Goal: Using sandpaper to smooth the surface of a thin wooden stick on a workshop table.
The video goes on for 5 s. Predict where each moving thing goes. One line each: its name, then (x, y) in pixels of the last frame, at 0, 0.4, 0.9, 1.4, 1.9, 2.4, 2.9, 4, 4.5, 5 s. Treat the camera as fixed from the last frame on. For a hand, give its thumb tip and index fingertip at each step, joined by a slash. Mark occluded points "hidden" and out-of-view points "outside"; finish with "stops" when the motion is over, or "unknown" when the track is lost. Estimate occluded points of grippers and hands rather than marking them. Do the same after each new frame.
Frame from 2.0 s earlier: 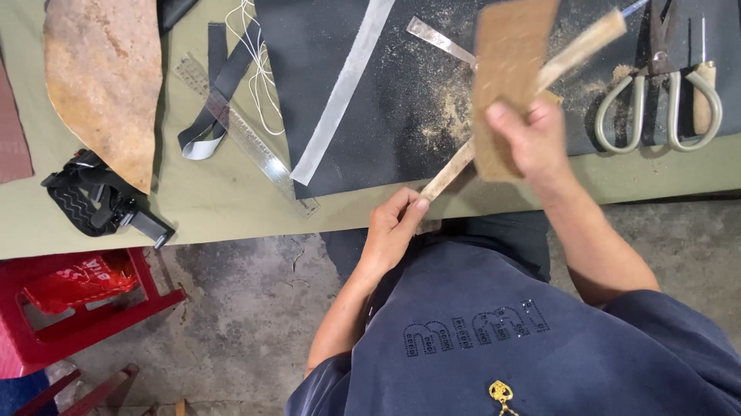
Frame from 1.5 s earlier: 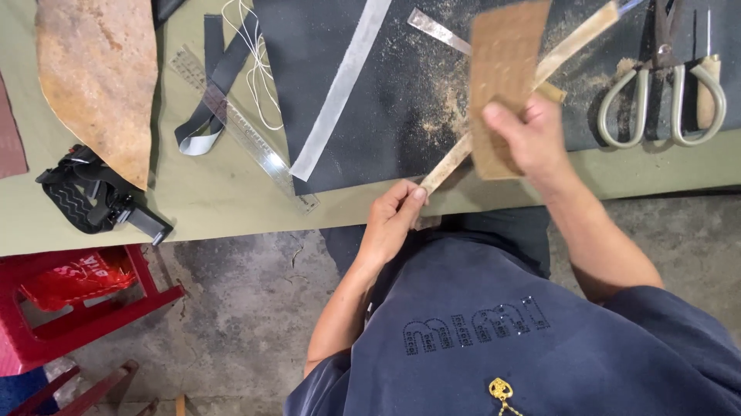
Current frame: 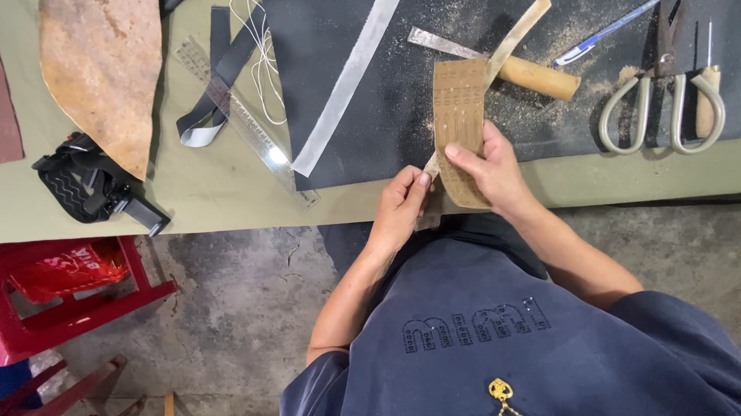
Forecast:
brown sandpaper sheet: (461, 133) (455, 134) (465, 116) (477, 109) (483, 105) (489, 106) (513, 72) (455, 137) (505, 96) (538, 121)
thin pale wooden strip: (454, 136) (455, 134) (469, 127) (492, 114) (504, 109) (509, 105) (500, 110) (449, 162) (462, 178) (469, 194)
left hand: (424, 175)/(433, 189) (424, 172)/(432, 187) (425, 179)/(432, 193) (427, 181)/(433, 195) (427, 184)/(433, 199) (434, 180)/(440, 194) (425, 186)/(432, 201) (428, 182)/(432, 189) (444, 196)/(450, 203) (451, 220)/(457, 230)
right hand: (443, 146)/(455, 125) (446, 143)/(453, 127) (448, 132)/(458, 123) (456, 127)/(463, 122) (466, 124)/(471, 120) (471, 123)/(476, 119) (484, 97)/(489, 91) (448, 142)/(462, 141) (483, 113)/(491, 111) (515, 131)/(511, 117)

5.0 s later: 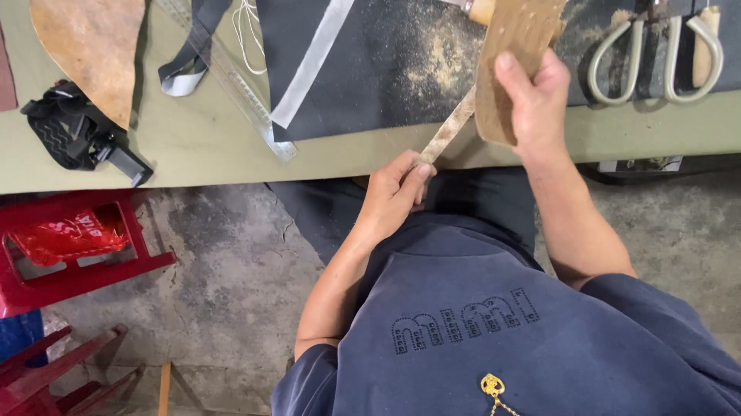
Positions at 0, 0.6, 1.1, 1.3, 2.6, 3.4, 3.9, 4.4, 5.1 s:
brown sandpaper sheet: (514, 55) (447, 138) (460, 135) (517, 81) (470, 55) outside outside (550, 34) outside
thin pale wooden strip: (442, 139) (426, 174) (432, 184) (440, 169) (419, 125) (400, 131) (430, 128) (444, 156) (442, 123)
left hand: (424, 166)/(430, 179) (426, 192)/(423, 209) (436, 197)/(442, 210) (432, 189)/(438, 202) (406, 96)/(415, 114) (385, 105)/(389, 135) (418, 105)/(422, 133) (499, 67)/(493, 123) (453, 94)/(468, 111)
right hand: (489, 66)/(488, 54) (440, 148)/(443, 148) (453, 145)/(464, 140) (489, 93)/(500, 93) (446, 82)/(462, 58) (511, 10)/(548, 2) outside (507, 70)/(521, 44) (577, 5)/outside

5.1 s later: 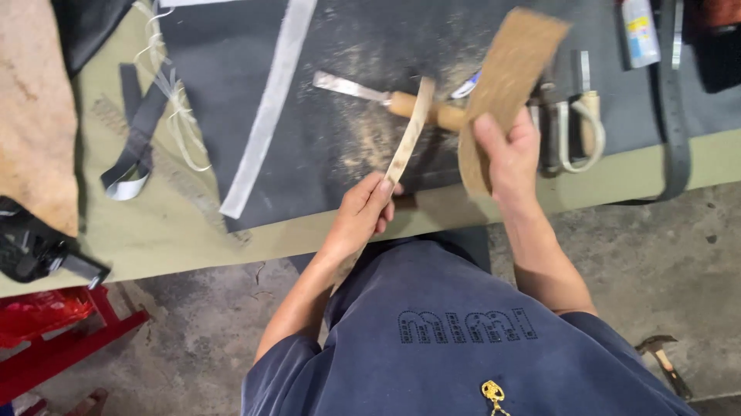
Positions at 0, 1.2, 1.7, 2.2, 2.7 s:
brown sandpaper sheet: (505, 95) (411, 67) (401, 60) stops
thin pale wooden strip: (386, 191) (342, 203) (342, 203) (352, 172) (361, 177)
clear plastic ruler: (171, 171) (162, 133) (281, 82) (334, 16) (445, 69)
left hand: (386, 184)/(401, 196) (205, 187)/(175, 166) (295, 158)/(302, 146) (363, 151)/(352, 130) (358, 171)/(346, 155)
right hand: (477, 117)/(486, 109) (403, 82)/(409, 60) (382, 150)/(395, 125) (402, 162)/(395, 168) (468, 114)/(457, 120)

